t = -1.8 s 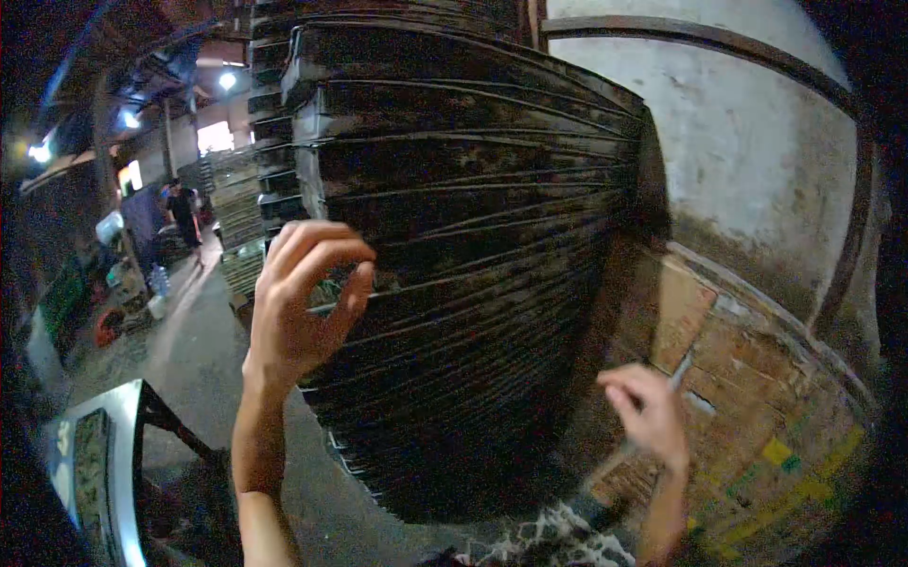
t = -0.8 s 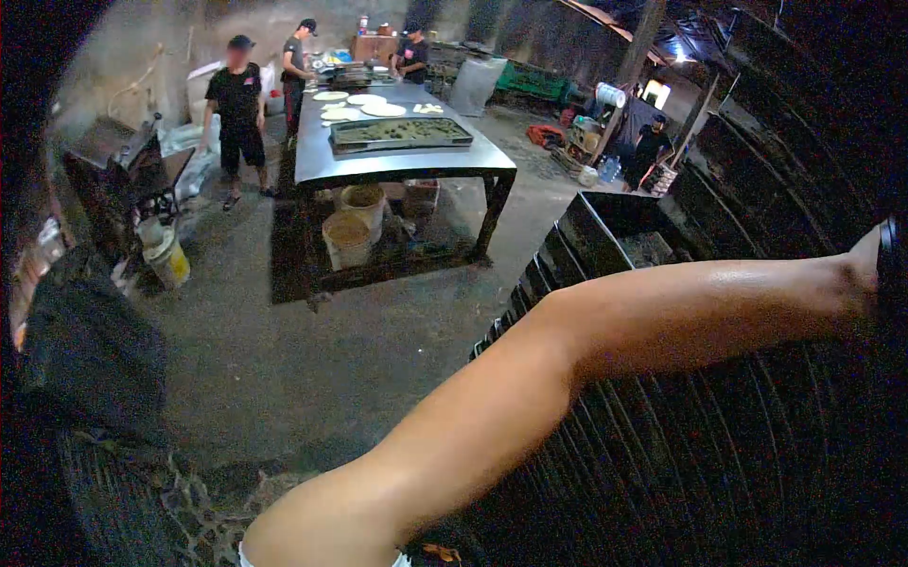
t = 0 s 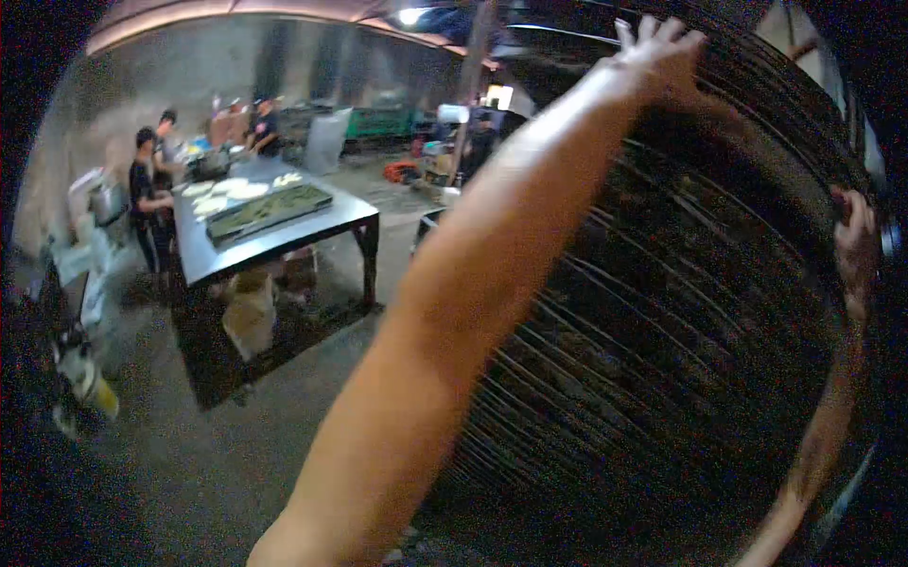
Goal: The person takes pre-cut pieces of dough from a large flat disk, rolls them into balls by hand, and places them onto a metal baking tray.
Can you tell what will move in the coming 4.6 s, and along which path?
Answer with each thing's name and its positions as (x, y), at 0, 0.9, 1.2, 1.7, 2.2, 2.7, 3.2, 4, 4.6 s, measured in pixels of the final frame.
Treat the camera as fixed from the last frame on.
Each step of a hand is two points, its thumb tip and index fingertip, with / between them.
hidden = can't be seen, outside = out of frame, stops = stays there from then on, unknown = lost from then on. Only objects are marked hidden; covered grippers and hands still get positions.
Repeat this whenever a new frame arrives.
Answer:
stack of black baking trays: (724, 92) (625, 94) (505, 41) (155, 107) (156, 168) (158, 159) (182, 145) (232, 199) (284, 206)
left hand: (723, 96)/(709, 37) (793, 162)/(751, 24) unknown
right hand: (854, 217)/(848, 190) (821, 137)/(821, 101) unknown

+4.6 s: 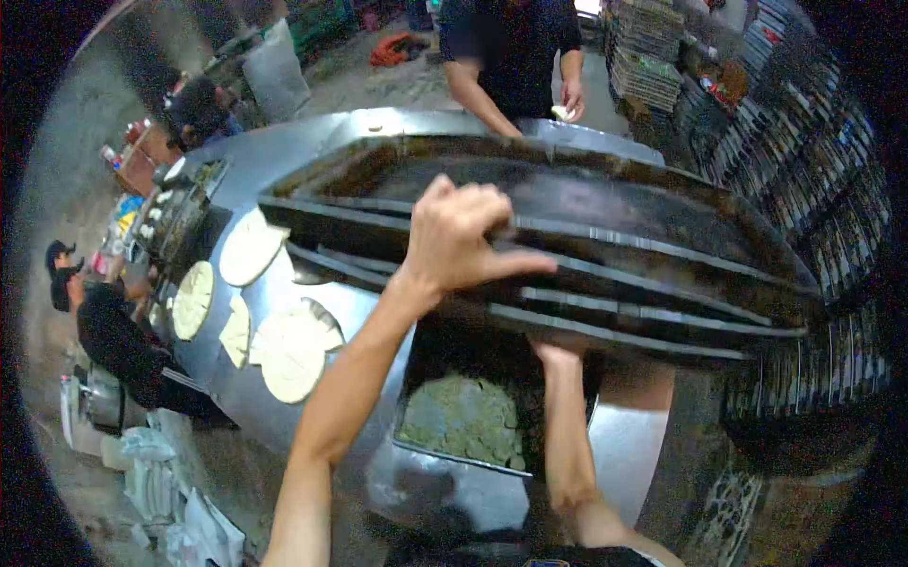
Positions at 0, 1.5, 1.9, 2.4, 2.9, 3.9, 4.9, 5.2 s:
stack of black baking trays: (546, 241) (549, 218) (542, 245) stops
dough piece: (335, 423) (335, 423) (335, 423) (335, 423) (365, 450) (349, 289) stops
dough piece: hidden hidden hidden hidden hidden hidden (343, 459) (362, 483)
left hand: (548, 269)/(493, 234) (472, 313)/(445, 282) (461, 367)/(441, 341) (323, 460)/(319, 451) (360, 460)/(356, 443) (257, 397)/(264, 395) (338, 466)/(341, 450) (353, 485)/(362, 474)
right hand: (576, 302)/(562, 285) (612, 338)/(636, 323) (618, 391)/(637, 380) (571, 543)/(576, 533) (395, 542)/(398, 524) (298, 307)/(298, 292) (340, 469)/(348, 453) (379, 478)/(383, 464)

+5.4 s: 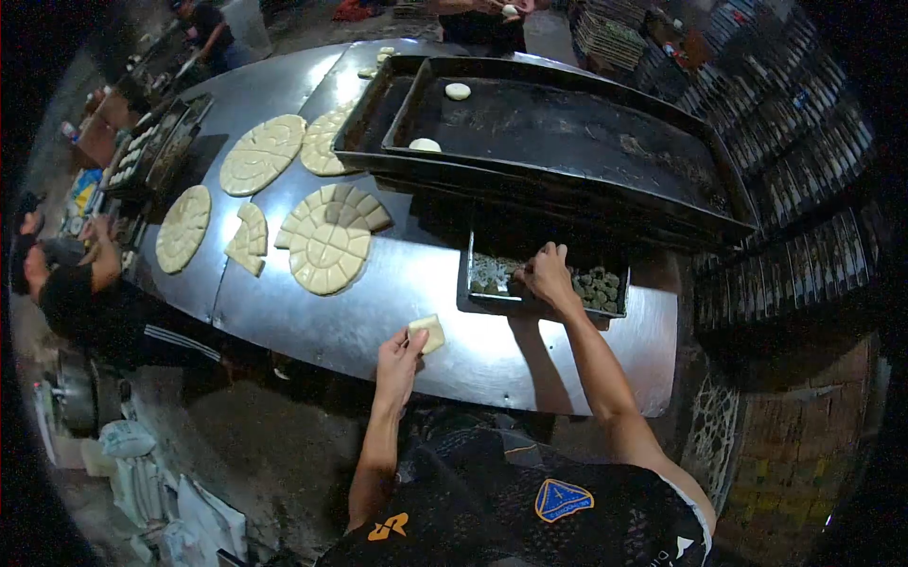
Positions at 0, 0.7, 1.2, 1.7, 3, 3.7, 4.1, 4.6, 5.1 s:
dough piece: (426, 335) (423, 281) (441, 283) (385, 298) (399, 284) (495, 128) (500, 151) stops
dough piece: hidden hidden hidden hidden hidden (277, 316) (294, 314) (346, 289) (444, 327)
green filling ball: (521, 274) (418, 276) hidden hidden hidden hidden hidden hidden hidden
left hand: (422, 329)/(429, 325) (407, 272)/(422, 273) (427, 278)/(431, 262) (372, 297)/(379, 286) (303, 311)/(308, 310) (282, 315)/(275, 307) (289, 315)/(282, 307) (338, 293)/(337, 280) (442, 328)/(444, 323)
right hand: (518, 275)/(530, 268) (431, 293)/(430, 268) (444, 272)/(438, 255) (387, 299)/(381, 282) (386, 292)/(394, 282) (490, 133)/(490, 122) (422, 154)/(420, 140) (385, 210)/(388, 189) (508, 289)/(511, 282)

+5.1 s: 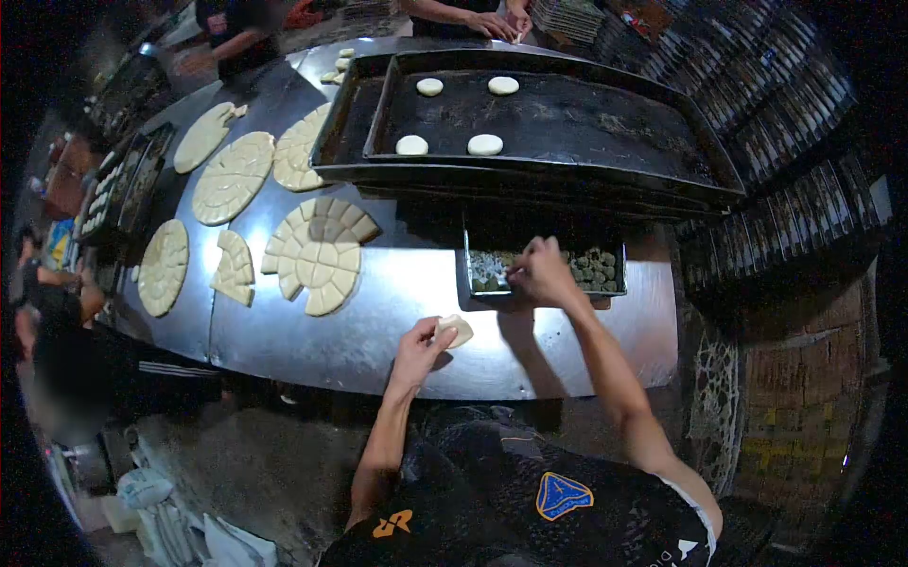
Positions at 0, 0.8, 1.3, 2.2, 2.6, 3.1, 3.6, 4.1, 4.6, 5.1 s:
dough piece: (453, 332) (500, 277) (509, 285) (401, 322) (392, 311) (424, 325) (414, 307) (558, 130) (551, 149) (551, 149)
dough piece: hidden hidden hidden (306, 311) (306, 311) (306, 311) (305, 305) (307, 334) (444, 310) (463, 314)
left hand: (452, 333)/(452, 327) (496, 271)/(501, 274) (505, 281)/(507, 262) (387, 336)/(394, 317) (370, 307)/(380, 303) (332, 328)/(331, 319) (315, 306)/(304, 294) (305, 331)/(295, 324) (440, 323)/(425, 293) (462, 313)/(464, 306)
right hand: (510, 284)/(511, 276) (517, 293)/(517, 268) (524, 273)/(522, 258) (401, 335)/(393, 320) (393, 317)/(386, 301) (418, 297)/(423, 288) (407, 315)/(410, 301) (566, 137)/(567, 122) (470, 310)/(465, 293) (537, 258)/(546, 248)

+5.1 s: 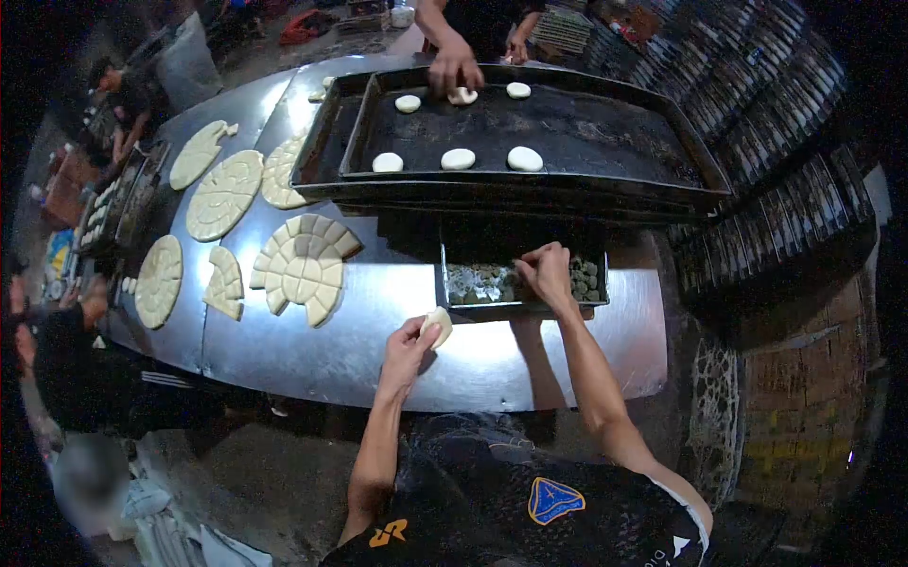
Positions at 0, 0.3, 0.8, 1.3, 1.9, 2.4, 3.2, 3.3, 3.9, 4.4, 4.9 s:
dough piece: (437, 327) (444, 299) (482, 284) (464, 297) (386, 327) (374, 329) (387, 296) (408, 333) (584, 147) (583, 161) (583, 161)
dough piece: (316, 312) (316, 312) (316, 312) (316, 312) (316, 312) (316, 312) (307, 315) (308, 314) (338, 346) (453, 325) (426, 340)
green filling ball: hidden (516, 267) (477, 280) (463, 297) hidden hidden hidden hidden hidden hidden hidden
left hand: (436, 326)/(439, 319) (434, 296)/(441, 295) (475, 276)/(479, 279) (460, 299)/(457, 282) (370, 329)/(376, 320) (352, 326)/(361, 319) (315, 318)/(306, 312) (315, 309)/(304, 308) (328, 348)/(324, 336) (446, 335)/(441, 318) (426, 334)/(430, 329)
right hand: (513, 270)/(523, 259) (513, 261)/(526, 255) (494, 298)/(495, 270) (474, 291)/(471, 278) (389, 334)/(382, 313) (367, 334)/(363, 322) (375, 314)/(381, 300) (397, 332)/(401, 317) (590, 149)/(590, 137) (452, 333)/(449, 314) (532, 280)/(533, 272)

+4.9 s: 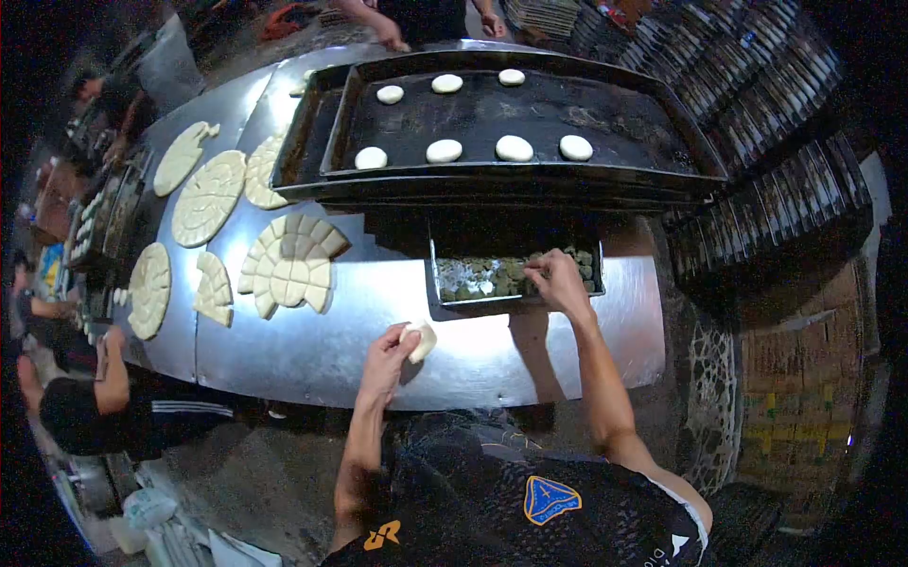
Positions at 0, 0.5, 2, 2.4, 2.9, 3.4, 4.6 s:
dough piece: (418, 340) (415, 328) (482, 289) (468, 297) (423, 302) (393, 336) (636, 138)
dough piece: hidden hidden hidden hidden hidden (300, 310) (350, 332)
green filling ball: hidden (521, 263) (483, 286) (467, 295) hidden hidden hidden
left hand: (418, 335)/(422, 329) (405, 320)/(413, 317) (480, 284)/(481, 275) (461, 299)/(464, 281) (406, 292)/(413, 287) (327, 341)/(328, 330) (345, 330)/(338, 321)
right hand: (525, 273)/(526, 264) (511, 262)/(515, 258) (493, 292)/(489, 274) (480, 304)/(473, 281) (425, 301)/(424, 291) (394, 330)/(396, 324) (639, 145)/(640, 136)

